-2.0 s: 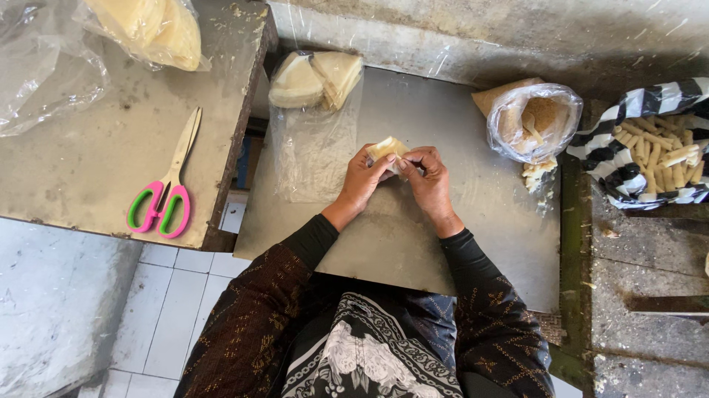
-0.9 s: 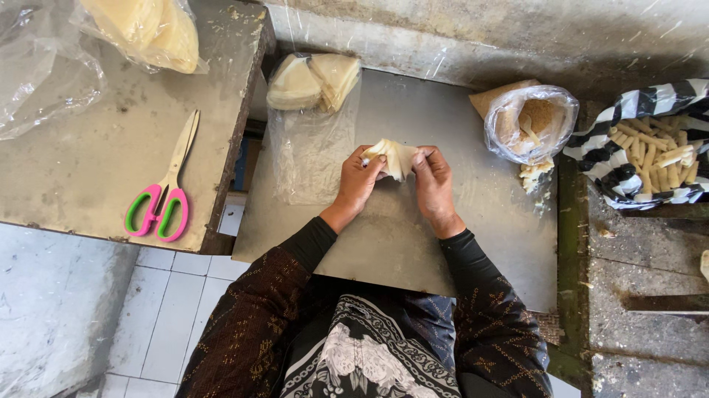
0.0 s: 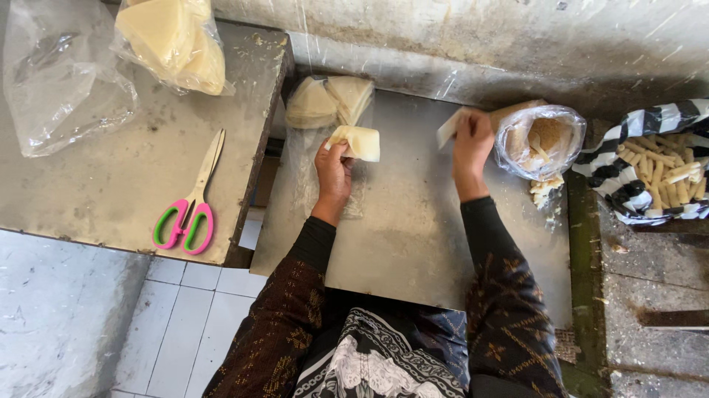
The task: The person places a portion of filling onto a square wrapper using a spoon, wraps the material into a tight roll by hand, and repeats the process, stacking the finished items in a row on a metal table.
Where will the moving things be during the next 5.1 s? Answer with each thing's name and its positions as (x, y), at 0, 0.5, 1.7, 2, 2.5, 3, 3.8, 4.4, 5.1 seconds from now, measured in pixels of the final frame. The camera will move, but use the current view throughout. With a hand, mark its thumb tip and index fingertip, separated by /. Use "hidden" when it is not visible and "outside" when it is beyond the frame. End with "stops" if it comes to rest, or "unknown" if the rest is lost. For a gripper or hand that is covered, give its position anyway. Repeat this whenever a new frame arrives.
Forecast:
stack of pale triangular wrappers: (357, 143) (355, 141) (374, 146) (371, 147) (370, 150) (377, 151) (380, 154) stops
thin triangular wrapper: (449, 127) (407, 107) (399, 121) stops
left hand: (342, 143)/(344, 133) (342, 142)/(344, 130) (365, 145)/(367, 139) (373, 147)/(372, 144) (375, 147)/(372, 145) (380, 149)/(379, 146) (384, 156)/(387, 153) stops
right hand: (462, 117)/(462, 117) (402, 127)/(397, 120) (391, 156)/(400, 139) (389, 153)/(390, 146) (403, 149)/(402, 147) (416, 143)/(417, 139) (400, 155)/(397, 153) (394, 159)/(396, 158) (401, 156)/(398, 155)

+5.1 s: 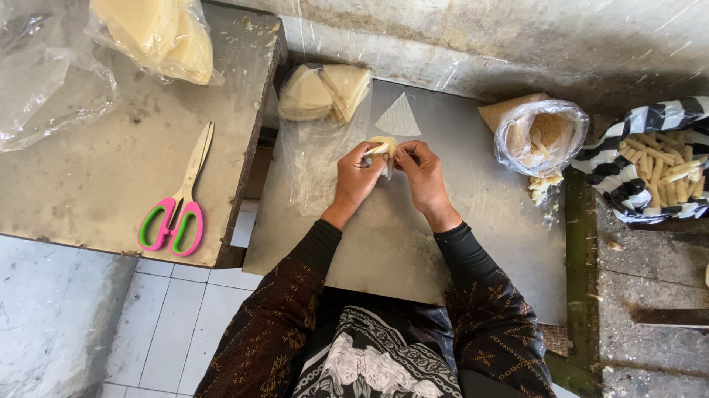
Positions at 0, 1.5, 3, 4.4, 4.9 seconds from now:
right hand: (399, 152)/(396, 151) (394, 156)/(395, 156) (405, 148)/(403, 149) (400, 153)/(401, 149) (388, 165)/(394, 148)

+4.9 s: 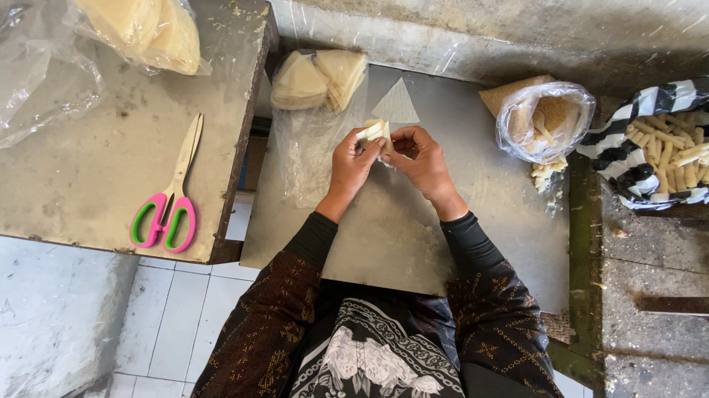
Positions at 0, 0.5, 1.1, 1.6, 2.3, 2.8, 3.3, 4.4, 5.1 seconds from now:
stack of pale triangular wrappers: (374, 134) (375, 137) (362, 131) (363, 131) (365, 132) (363, 128) (369, 134) (360, 131) (367, 130)
thin triangular wrapper: hidden (389, 150) (450, 91) (398, 98) (395, 100) (396, 100) (396, 100) hidden hidden
thin triangular wrapper: hidden hidden hidden hidden hidden hidden (396, 128) (393, 103) (394, 103)
left hand: (382, 141)/(381, 133) (382, 142)/(379, 135) (356, 126)/(357, 115) (357, 126)/(357, 116) (360, 127)/(360, 118) (368, 128)/(367, 124) (367, 126)/(368, 123) (353, 121)/(355, 117) (356, 122)/(360, 118)
right hand: (386, 155)/(392, 137) (394, 142)/(394, 141) (453, 89)/(455, 86) (401, 109)/(399, 104) (392, 119)/(390, 115) (377, 142)/(385, 122) (404, 125)/(401, 124) (392, 124)/(390, 119) (399, 120)/(399, 109)

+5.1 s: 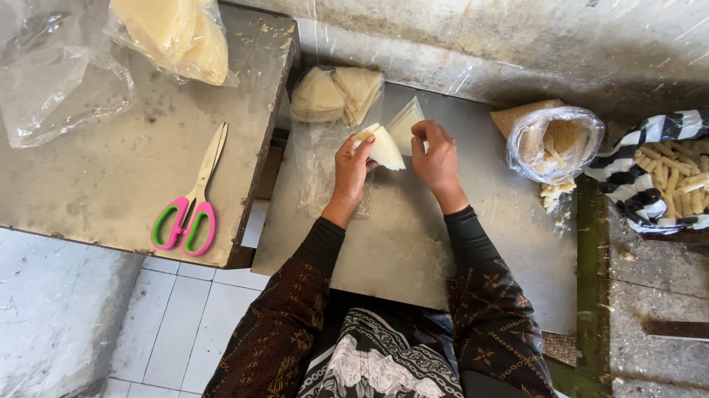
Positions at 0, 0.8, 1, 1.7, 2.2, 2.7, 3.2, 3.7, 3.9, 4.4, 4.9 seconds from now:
stack of pale triangular wrappers: (381, 146) (380, 138) (380, 138) (382, 144) (377, 147) (364, 142) (365, 142) (366, 142) (367, 143) stops
thin triangular wrapper: hidden hidden hidden (393, 154) (413, 137) (407, 131) (406, 129) (407, 130) (408, 130) (413, 127) (413, 127)
left hand: (371, 138)/(374, 134) (380, 144)/(383, 135) (381, 143)/(385, 136) (378, 143)/(383, 140) (376, 142)/(374, 132) (361, 136)/(357, 126) (361, 137)/(358, 128) (363, 137)/(360, 128) (363, 137)/(361, 129) (364, 137)/(373, 134) (375, 139)/(374, 134)
right hand: (412, 138)/(413, 128) (391, 157)/(397, 140) (393, 156)/(398, 139) (399, 150)/(398, 143) (430, 132)/(428, 127) (415, 142)/(411, 134) (407, 151)/(400, 142) (405, 152)/(399, 144) (401, 150)/(399, 142) (383, 156)/(389, 140) (389, 150)/(390, 144)

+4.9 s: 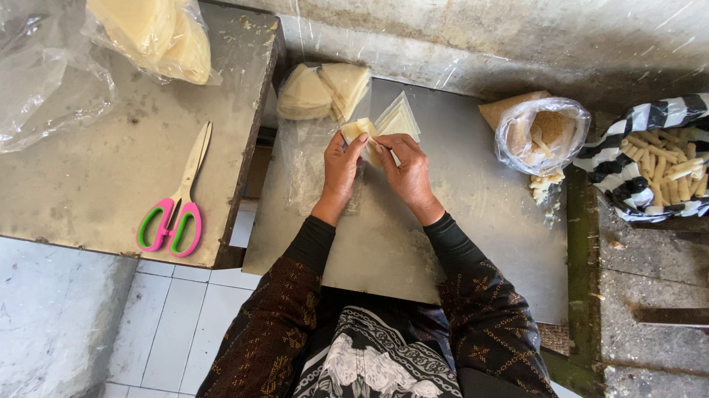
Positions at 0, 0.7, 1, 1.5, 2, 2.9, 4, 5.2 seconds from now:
thin triangular wrapper: hidden (381, 135) (385, 134) (399, 135) (395, 130) (396, 129) (399, 124) (399, 124)
left hand: (364, 135)/(363, 130) (364, 136)/(365, 132) (365, 138)/(366, 132) (353, 133)/(353, 126) (352, 131)/(353, 126) (353, 132)/(353, 125) (375, 142)/(372, 133) (372, 141)/(373, 141)
right hand: (378, 146)/(378, 139) (384, 144)/(384, 136) (391, 142)/(391, 135) (416, 131)/(412, 128) (390, 156)/(384, 148) (385, 159)/(382, 151) (385, 147)/(387, 139) (388, 146)/(389, 142)

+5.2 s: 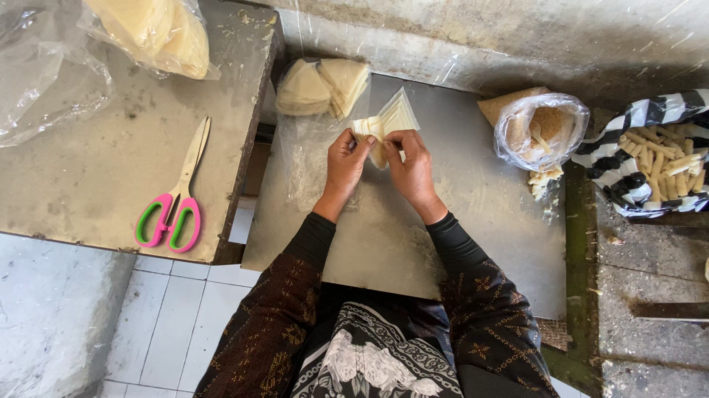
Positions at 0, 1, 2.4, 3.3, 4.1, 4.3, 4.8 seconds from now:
stack of pale triangular wrappers: (369, 134) (359, 131) (369, 130) (365, 137) (349, 131) stops
thin triangular wrapper: hidden hidden (380, 156) (392, 146) (393, 132) stops
left hand: (372, 138)/(373, 138) (365, 135)/(362, 122) (381, 145)/(372, 125) (371, 137)/(365, 128) (351, 130)/(346, 123) stops
right hand: (388, 143)/(389, 139) (379, 152)/(379, 141) (390, 148)/(387, 144) (398, 143)/(396, 135) (394, 154)/(387, 145) (389, 157)/(384, 149) (387, 156)/(384, 148)

